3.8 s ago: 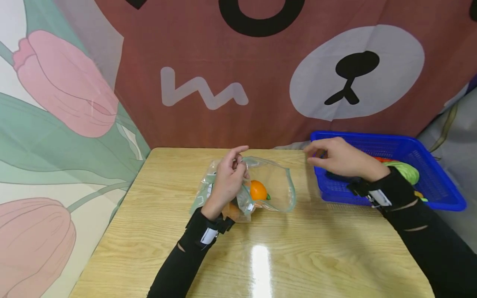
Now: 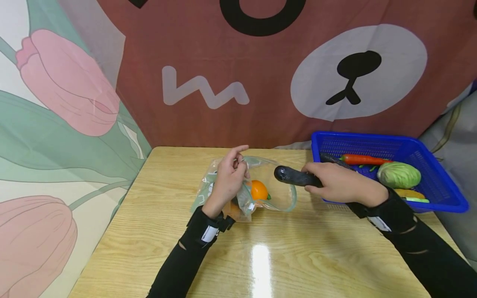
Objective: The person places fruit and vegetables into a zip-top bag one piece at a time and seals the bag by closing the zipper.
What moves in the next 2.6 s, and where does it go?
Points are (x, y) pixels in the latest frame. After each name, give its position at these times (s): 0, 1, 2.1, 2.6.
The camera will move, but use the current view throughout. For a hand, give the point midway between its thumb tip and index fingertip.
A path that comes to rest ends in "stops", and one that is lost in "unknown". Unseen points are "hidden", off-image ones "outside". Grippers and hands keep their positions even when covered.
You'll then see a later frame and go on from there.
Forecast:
slim dark eggplant: (303, 178) (257, 184) hidden hidden
right hand: (305, 184) (264, 190) (247, 181) (264, 182)

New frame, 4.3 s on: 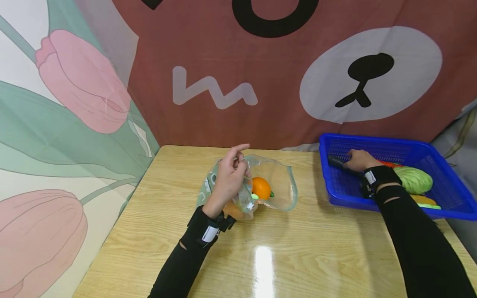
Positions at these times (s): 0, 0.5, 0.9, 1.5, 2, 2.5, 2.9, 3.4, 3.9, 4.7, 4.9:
slim dark eggplant: hidden (345, 168) (346, 165) (349, 159) (332, 164) (312, 179) (287, 189) (264, 178) hidden hidden hidden

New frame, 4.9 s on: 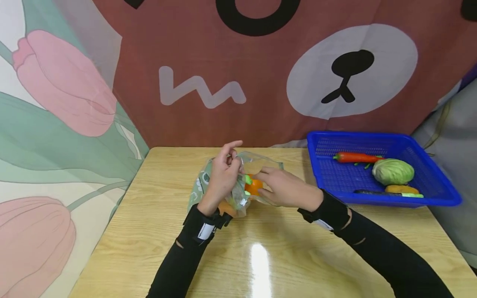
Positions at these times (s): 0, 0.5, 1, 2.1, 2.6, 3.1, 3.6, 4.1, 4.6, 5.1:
long red pepper: (358, 157) (358, 157) (358, 157) hidden (340, 161) (333, 164) (331, 154) (324, 147) (318, 148) hidden
right hand: (257, 187) (304, 164) (346, 146) unknown

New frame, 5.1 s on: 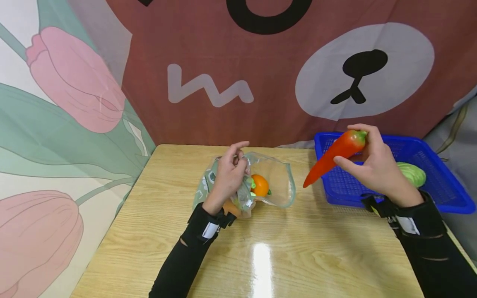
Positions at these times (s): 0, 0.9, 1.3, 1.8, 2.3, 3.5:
long red pepper: (335, 155) (273, 172) (265, 171) (257, 179) hidden hidden
right hand: (345, 143) (288, 176) (278, 176) (259, 182) (249, 181) (330, 152)

